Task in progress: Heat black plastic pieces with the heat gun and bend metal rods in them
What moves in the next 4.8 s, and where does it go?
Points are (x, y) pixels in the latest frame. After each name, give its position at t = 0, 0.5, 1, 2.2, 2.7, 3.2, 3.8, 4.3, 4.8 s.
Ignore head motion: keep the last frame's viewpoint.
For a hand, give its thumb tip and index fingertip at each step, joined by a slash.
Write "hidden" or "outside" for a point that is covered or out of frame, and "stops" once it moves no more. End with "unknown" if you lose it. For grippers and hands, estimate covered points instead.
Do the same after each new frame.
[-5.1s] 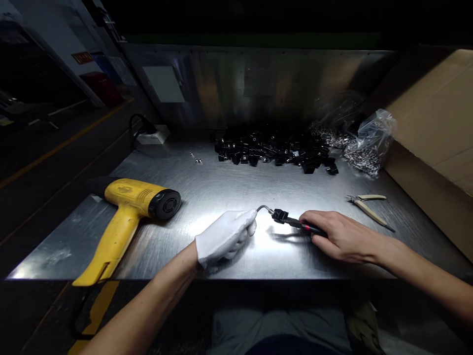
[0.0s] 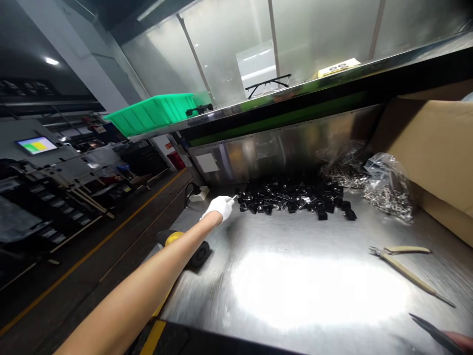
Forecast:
black and red pliers: hidden hidden (359, 292) (299, 255) (315, 265) (311, 271) (312, 275) (316, 277) (321, 261)
L-shaped metal hex key: (234, 198) (244, 212) (256, 230) (271, 247) (265, 240) (275, 244) (278, 246) (282, 247) (264, 242)
black plastic piece with metal rods: hidden hidden (262, 226) (279, 247) (294, 248) (290, 258) (291, 264) (296, 268) (302, 240)

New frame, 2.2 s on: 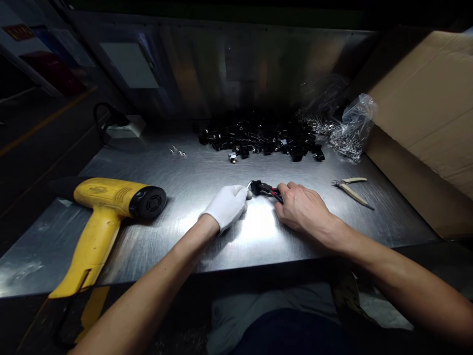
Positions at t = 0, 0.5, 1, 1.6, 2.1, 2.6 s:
black and red pliers: (274, 193) (293, 198) (290, 204) (291, 206) (292, 208) (301, 194)
L-shaped metal hex key: (248, 188) (244, 179) (256, 183) (260, 185) (265, 185) (239, 184)
black plastic piece with metal rods: (256, 187) (273, 186) (271, 195) (272, 200) (277, 203) (284, 178)
left hand: (245, 192)/(252, 201) (261, 184)/(260, 198) (266, 189)/(273, 205) (269, 194)/(276, 208) (278, 197)/(278, 214) (238, 194)/(238, 195)
right hand: (282, 202)/(283, 197) (301, 209)/(297, 211) (304, 216)/(296, 204) (308, 220)/(301, 213) (306, 220)/(300, 214) (306, 203)/(304, 207)

